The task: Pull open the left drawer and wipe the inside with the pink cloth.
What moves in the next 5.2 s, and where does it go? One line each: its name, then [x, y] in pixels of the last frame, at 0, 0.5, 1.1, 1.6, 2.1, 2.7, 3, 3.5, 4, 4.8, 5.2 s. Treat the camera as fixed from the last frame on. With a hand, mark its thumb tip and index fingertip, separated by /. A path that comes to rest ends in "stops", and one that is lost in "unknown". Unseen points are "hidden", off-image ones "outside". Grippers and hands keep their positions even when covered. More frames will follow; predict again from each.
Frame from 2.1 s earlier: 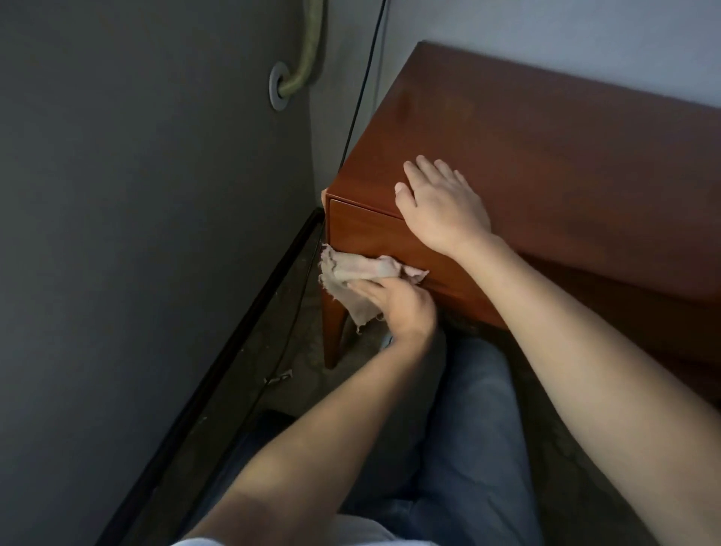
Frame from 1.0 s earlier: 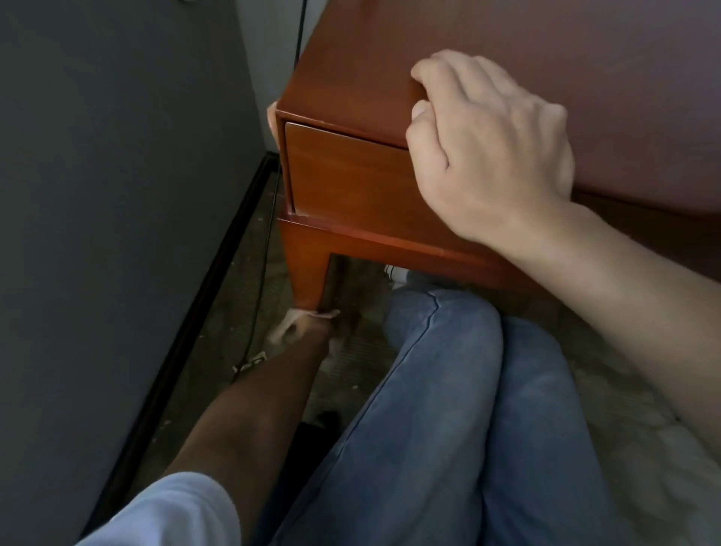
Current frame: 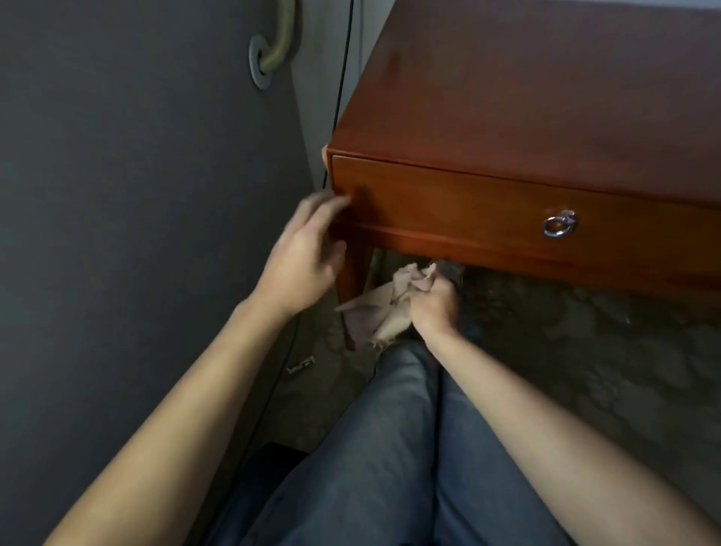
pink cloth: [385, 305] [403, 277] [430, 233] [656, 277] [668, 270] outside outside outside outside outside outside
left hand: [339, 248]/[345, 200] [361, 195]/[374, 136] [354, 207]/[377, 137] [464, 229]/[482, 159] [580, 241]/[605, 164] [685, 207]/[693, 163] [669, 205]/[679, 165] [695, 226]/[681, 172] outside outside outside
right hand: [410, 291]/[405, 281] [368, 260]/[353, 274] [415, 249]/[414, 219] [638, 300]/[619, 273] [683, 289]/[695, 251] outside outside outside outside outside outside

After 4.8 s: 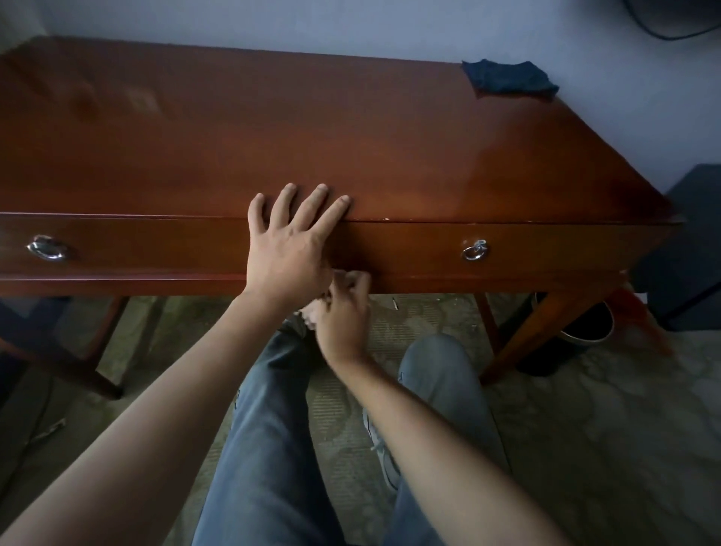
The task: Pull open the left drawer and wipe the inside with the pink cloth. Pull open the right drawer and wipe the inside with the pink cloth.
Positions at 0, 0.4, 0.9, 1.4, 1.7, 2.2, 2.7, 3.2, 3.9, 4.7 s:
pink cloth: [317, 306] [455, 299] [365, 301] [561, 285] [556, 268] [487, 250] [312, 274] [321, 195] [509, 183] [513, 223]
wooden drawer with ring pull: [473, 251] [473, 251] [473, 251] [473, 251] [473, 251] [473, 251] [473, 251] [473, 251] [465, 254] [479, 282]
left hand: [331, 256]/[339, 198] [323, 261]/[345, 200] [332, 262]/[352, 197] [381, 261]/[395, 194] [381, 261]/[395, 197] [379, 259]/[397, 200] [339, 219]/[353, 195] [314, 183]/[321, 156] [472, 265]/[455, 266] [439, 301]/[405, 286]
right hand: [329, 300]/[324, 281] [465, 308]/[471, 295] [372, 304]/[381, 293] [570, 289]/[574, 278] [575, 263]/[575, 248] [491, 249]/[496, 236] [313, 272]/[311, 272] [302, 225]/[317, 183] [505, 188]/[516, 166] [512, 218]/[514, 217]

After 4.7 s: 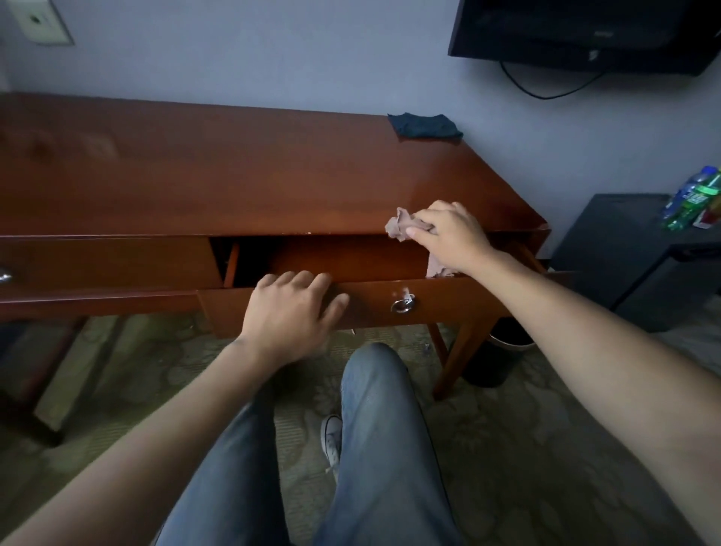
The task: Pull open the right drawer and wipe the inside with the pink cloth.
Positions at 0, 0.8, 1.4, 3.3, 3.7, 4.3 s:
pink cloth: [415, 233] [355, 342] [303, 396] hidden [244, 489] [241, 456]
wooden drawer with ring pull: [389, 281] [418, 377] [387, 360] stops
left hand: [345, 292]/[324, 286] [356, 505]/[375, 481] [261, 354]/[265, 312] [227, 345]/[256, 319] [229, 344]/[258, 317] [228, 342]/[256, 308]
right hand: [411, 228]/[416, 229] [335, 331]/[342, 321] [306, 413]/[288, 371] unknown

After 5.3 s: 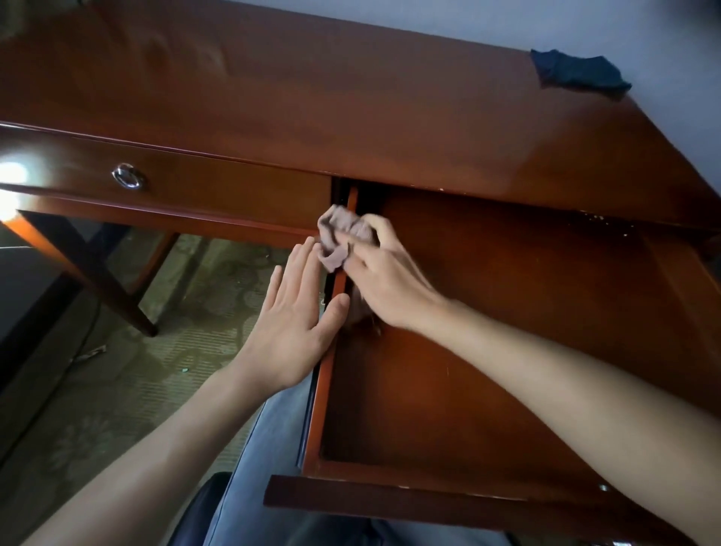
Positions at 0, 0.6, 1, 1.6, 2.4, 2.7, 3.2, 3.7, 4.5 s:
pink cloth: [344, 245] [349, 258] [373, 251] [296, 429] [368, 401] [441, 337] [415, 260] [495, 307] [511, 305]
left hand: [343, 292]/[322, 238] [341, 293]/[329, 243] [335, 280]/[332, 237] [374, 265]/[376, 254] [375, 245]/[386, 230] [380, 260]/[383, 236] [417, 232]/[409, 226] [477, 336]/[483, 310] [415, 319]/[412, 317]
right hand: [344, 247]/[334, 226] [352, 256]/[342, 241] [376, 223]/[367, 230] [358, 433]/[312, 427] [388, 413]/[385, 392] [438, 293]/[451, 308] [493, 235]/[491, 223] [633, 268]/[613, 272] [470, 293]/[488, 265]

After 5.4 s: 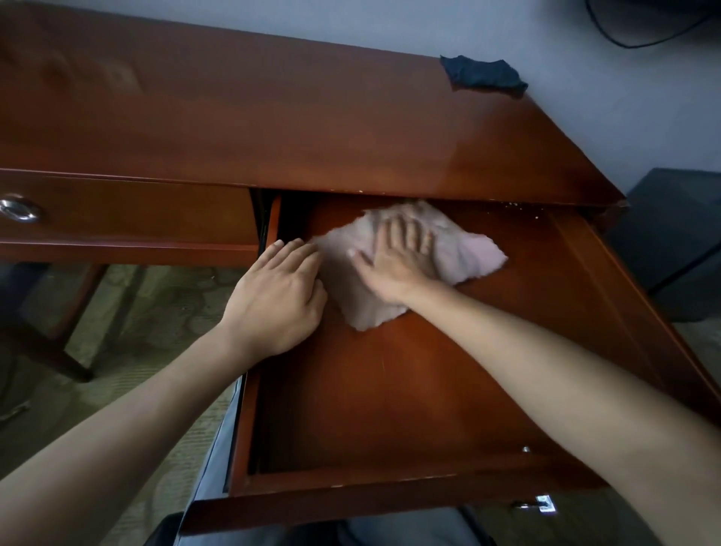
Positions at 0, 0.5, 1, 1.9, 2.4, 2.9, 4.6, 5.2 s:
pink cloth: [400, 261] [435, 261] [443, 295] [338, 350] [361, 359] [432, 356] [475, 432] [516, 265]
left hand: [317, 281]/[314, 253] [320, 278]/[320, 238] [328, 278]/[318, 243] [327, 270]/[312, 240] [332, 280]/[312, 251] [403, 309]/[388, 275] [425, 307]/[415, 265] [426, 306]/[414, 266]
right hand: [354, 250]/[388, 219] [390, 248]/[428, 217] [400, 294]/[417, 246] [267, 434]/[283, 343] [322, 448]/[315, 354] [407, 425]/[392, 352] [473, 429]/[485, 434] [472, 254]/[503, 235]

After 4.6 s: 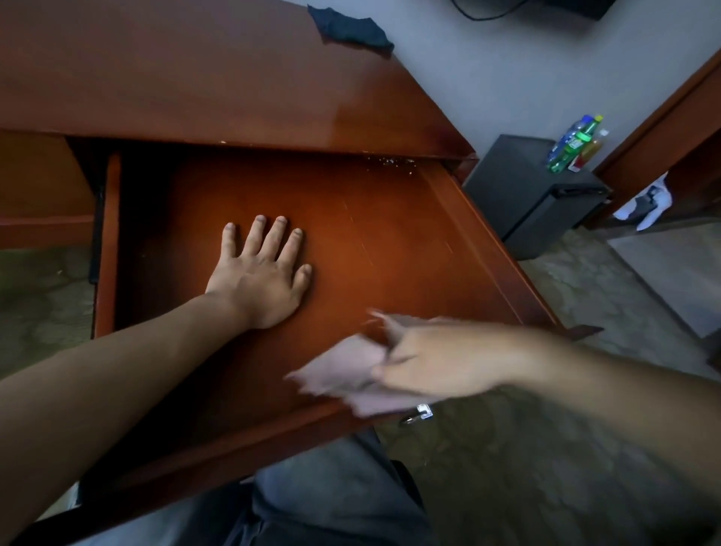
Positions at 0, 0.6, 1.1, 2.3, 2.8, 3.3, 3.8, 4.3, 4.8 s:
pink cloth: [366, 369] [394, 217] [402, 247] [252, 210] [251, 196] [262, 235] [188, 142] [280, 143] [184, 139]
left hand: [311, 263]/[298, 223] [311, 261]/[298, 224] [312, 263]/[298, 223] [206, 249]/[202, 241] [212, 243]/[209, 245] [200, 196]/[211, 209] [202, 203]/[216, 211] [226, 207]/[231, 219] [206, 206]/[214, 219]
right hand: [362, 366]/[377, 370] [354, 209]/[381, 189] [387, 216]/[413, 201] [216, 222]/[218, 179] [223, 179]/[249, 156] [267, 199]/[249, 176] [143, 123]/[162, 126] [231, 128]/[212, 116] [129, 147]/[129, 102]

